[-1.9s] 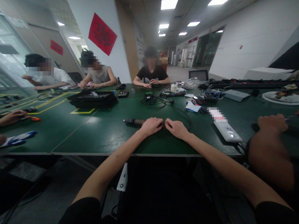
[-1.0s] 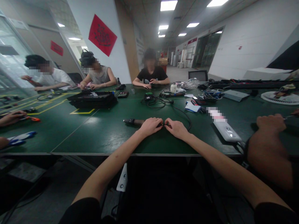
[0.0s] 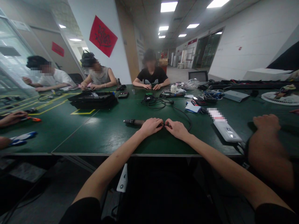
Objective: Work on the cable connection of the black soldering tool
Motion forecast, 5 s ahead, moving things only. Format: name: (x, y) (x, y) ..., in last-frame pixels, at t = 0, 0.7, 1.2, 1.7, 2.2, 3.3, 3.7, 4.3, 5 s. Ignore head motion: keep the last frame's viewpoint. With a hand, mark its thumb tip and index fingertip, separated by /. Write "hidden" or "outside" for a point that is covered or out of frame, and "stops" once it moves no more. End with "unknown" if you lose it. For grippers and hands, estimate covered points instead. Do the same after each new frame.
black corded soldering tool: (142, 123) (142, 123) (142, 123) (142, 123) (142, 124) (81, 132) (107, 128) (145, 124) (139, 121)
left hand: (162, 127)/(162, 125) (162, 127)/(162, 124) (162, 127)/(162, 125) (163, 127)/(163, 125) (163, 127)/(162, 125) (100, 118)/(97, 119) unknown

